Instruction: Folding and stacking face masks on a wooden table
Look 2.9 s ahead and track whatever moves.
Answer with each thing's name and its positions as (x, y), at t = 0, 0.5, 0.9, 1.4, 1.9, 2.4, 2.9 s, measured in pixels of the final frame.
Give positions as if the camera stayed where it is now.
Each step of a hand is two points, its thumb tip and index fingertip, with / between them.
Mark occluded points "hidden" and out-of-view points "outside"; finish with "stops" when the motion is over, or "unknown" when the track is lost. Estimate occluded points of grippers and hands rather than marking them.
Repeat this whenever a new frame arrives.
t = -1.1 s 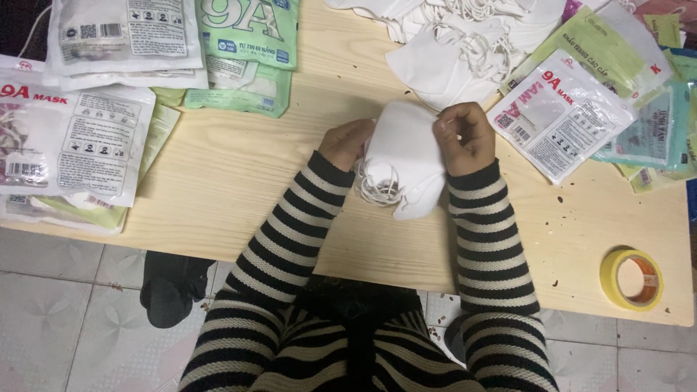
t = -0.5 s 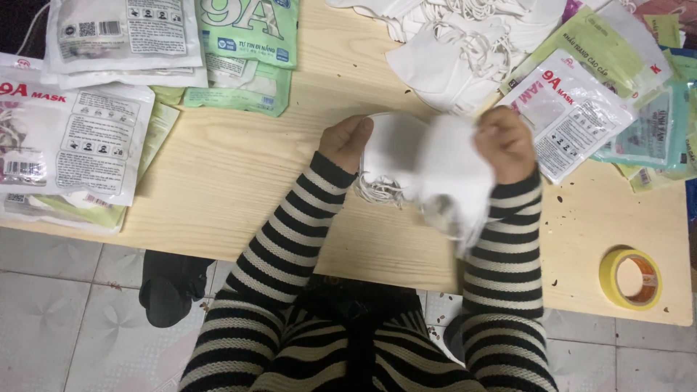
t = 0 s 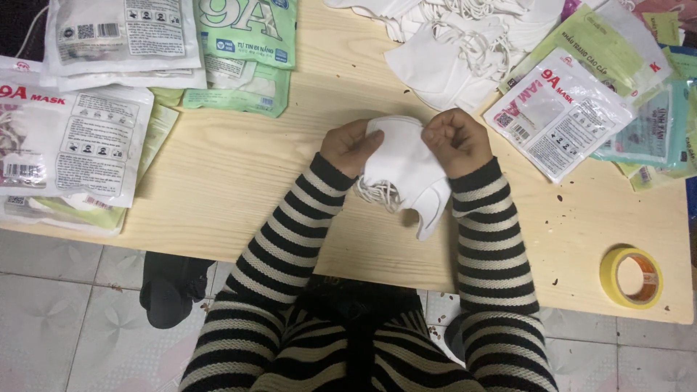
small bunch of white face masks: (397, 158) (383, 119) (404, 150) (394, 160) (325, 82) (369, 108) (389, 142)
single white face mask: (431, 205) (448, 192) (535, 185) (400, 165) hidden hidden hidden
thick stack of white face masks: (396, 164) (396, 164) (396, 164) (393, 162) (392, 161) (442, 79) (443, 79)
left hand: (382, 128)/(389, 126) (344, 109)/(350, 102) (375, 126)/(381, 107) (379, 131)/(390, 116) (294, 84)/(298, 65) (331, 101)/(332, 84) (371, 128)/(374, 110)
right hand: (424, 130)/(428, 128) (460, 170)/(459, 149) (524, 145)/(529, 126) (396, 126)/(405, 115) (398, 161)/(409, 116) (453, 95)/(476, 59) (472, 87)/(476, 82)

